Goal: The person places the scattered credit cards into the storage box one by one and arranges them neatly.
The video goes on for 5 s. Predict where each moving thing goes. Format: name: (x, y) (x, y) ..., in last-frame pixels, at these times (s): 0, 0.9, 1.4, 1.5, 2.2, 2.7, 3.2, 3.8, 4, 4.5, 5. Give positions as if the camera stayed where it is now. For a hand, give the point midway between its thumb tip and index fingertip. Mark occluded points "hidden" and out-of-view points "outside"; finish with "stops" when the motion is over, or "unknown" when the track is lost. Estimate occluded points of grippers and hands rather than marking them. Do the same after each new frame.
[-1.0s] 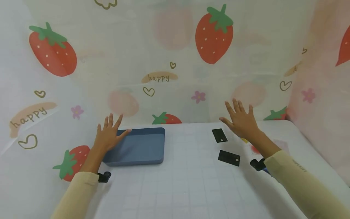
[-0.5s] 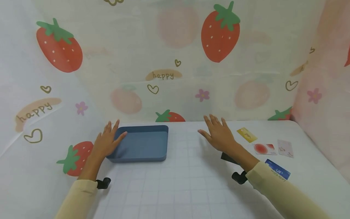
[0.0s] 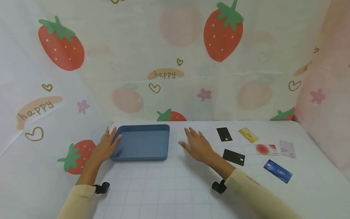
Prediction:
blue plastic tray: (141, 143) (140, 142) (141, 142) (141, 143) (152, 146) (162, 148) (173, 147) (182, 146) (185, 146) stops
left hand: (120, 130) (115, 138) (115, 139) (116, 140) (126, 143) (135, 144) (144, 143) (153, 142) (155, 142) (157, 140) (158, 140)
right hand: (180, 134) (164, 144) (165, 145) (166, 145) (177, 148) (188, 150) (198, 150) (207, 149) (209, 149) stops

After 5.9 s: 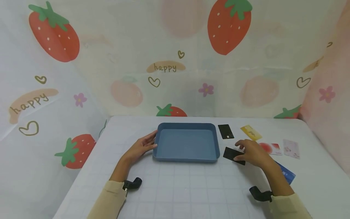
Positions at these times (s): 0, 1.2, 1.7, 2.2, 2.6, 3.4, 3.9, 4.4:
black credit card: (234, 156) (234, 156) (233, 156) (234, 156) (234, 155) (241, 143) (239, 140) (233, 142)
right hand: (228, 150) (232, 155) (231, 156) (233, 153) (233, 150) (240, 137) (239, 134) (232, 135)

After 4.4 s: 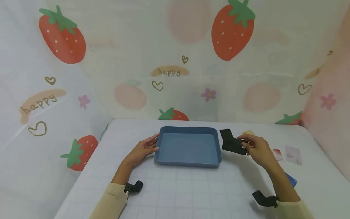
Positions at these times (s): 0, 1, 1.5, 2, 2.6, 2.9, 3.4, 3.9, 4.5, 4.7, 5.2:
black credit card: (235, 145) (218, 138) (208, 135) (198, 135) (193, 135) (191, 135) (186, 135) (180, 135) (174, 138) stops
right hand: (234, 139) (218, 132) (207, 129) (199, 129) (193, 128) (191, 128) (186, 129) (180, 129) (175, 131) stops

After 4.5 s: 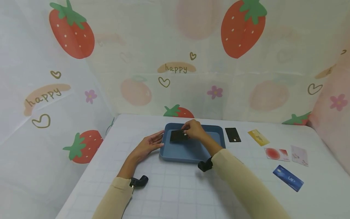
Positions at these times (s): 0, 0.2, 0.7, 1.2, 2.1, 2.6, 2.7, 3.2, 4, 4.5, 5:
right hand: (180, 129) (180, 130) (179, 131) (177, 131) (179, 131) (181, 131) (181, 130) (186, 130) (204, 135) (224, 138) (244, 142)

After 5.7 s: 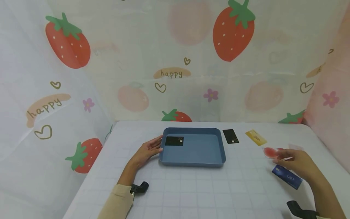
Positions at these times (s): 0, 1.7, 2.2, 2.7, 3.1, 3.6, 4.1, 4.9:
blue VIP credit card: (287, 177) hidden (286, 176) (282, 177) (276, 173) (266, 167) (254, 160) (233, 155)

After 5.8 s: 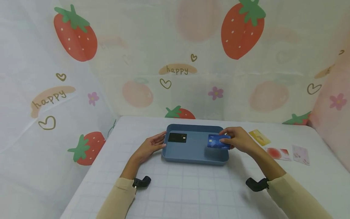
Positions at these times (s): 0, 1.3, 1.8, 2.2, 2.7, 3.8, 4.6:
blue VIP credit card: (219, 142) (202, 137) (199, 138) (198, 139) (196, 138) stops
right hand: (214, 136) (198, 132) (195, 132) stops

